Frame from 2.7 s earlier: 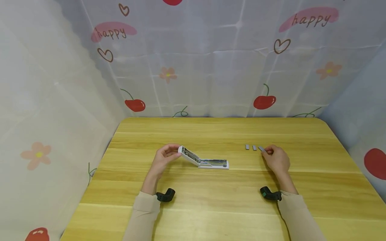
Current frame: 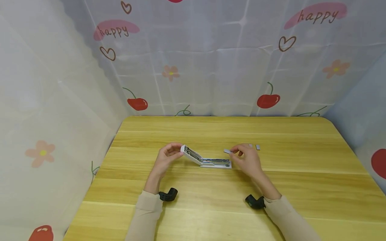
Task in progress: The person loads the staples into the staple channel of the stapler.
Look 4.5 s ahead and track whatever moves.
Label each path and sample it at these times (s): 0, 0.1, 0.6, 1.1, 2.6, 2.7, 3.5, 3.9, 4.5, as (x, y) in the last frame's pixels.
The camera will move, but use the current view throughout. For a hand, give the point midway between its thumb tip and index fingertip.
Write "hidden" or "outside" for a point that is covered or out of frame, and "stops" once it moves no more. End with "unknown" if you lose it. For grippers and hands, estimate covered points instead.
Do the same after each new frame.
long staple strip: (228, 152) (225, 152) (216, 155) (212, 157) (209, 160) stops
right hand: (232, 153) (229, 154) (220, 157) (215, 158) (212, 161) (212, 161) unknown

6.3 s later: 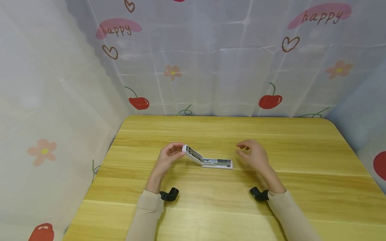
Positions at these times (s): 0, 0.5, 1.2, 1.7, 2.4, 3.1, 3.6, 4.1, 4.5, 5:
short staple strip: (259, 148) (259, 148) (259, 148) (259, 148) (260, 147) (259, 146) (254, 144) (240, 148) (227, 154) (222, 159)
right hand: (238, 149) (260, 144) (262, 147) (261, 149) (263, 149) (263, 146) (257, 145) (243, 148) (231, 154) (225, 159)

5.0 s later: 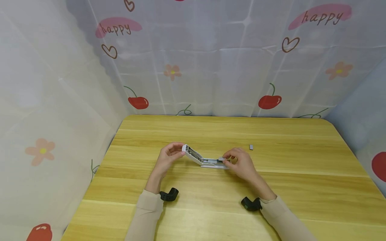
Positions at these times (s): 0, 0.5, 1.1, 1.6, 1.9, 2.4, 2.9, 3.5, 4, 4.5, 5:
right hand: (225, 160) (224, 161) (224, 162) (223, 162) (223, 162) (224, 160) (243, 147) (253, 148) stops

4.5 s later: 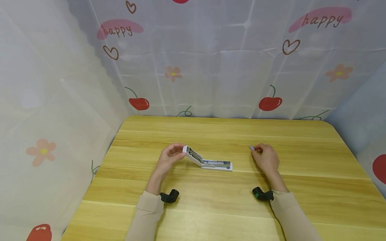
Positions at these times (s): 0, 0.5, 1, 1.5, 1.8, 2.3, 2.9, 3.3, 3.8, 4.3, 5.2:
short staple strip: (252, 148) (252, 148) (251, 148) (248, 147) (246, 148) (237, 154) (228, 161) (227, 162) stops
right hand: (255, 150) (256, 149) (255, 149) (252, 148) (250, 150) (242, 155) (232, 162) (231, 163) stops

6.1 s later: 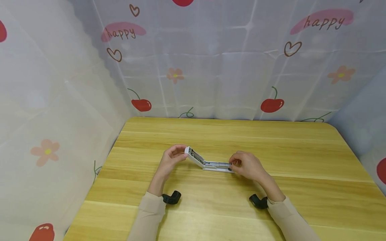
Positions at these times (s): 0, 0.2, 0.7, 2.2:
left hand: (189, 152) (189, 152) (189, 152) (219, 151)

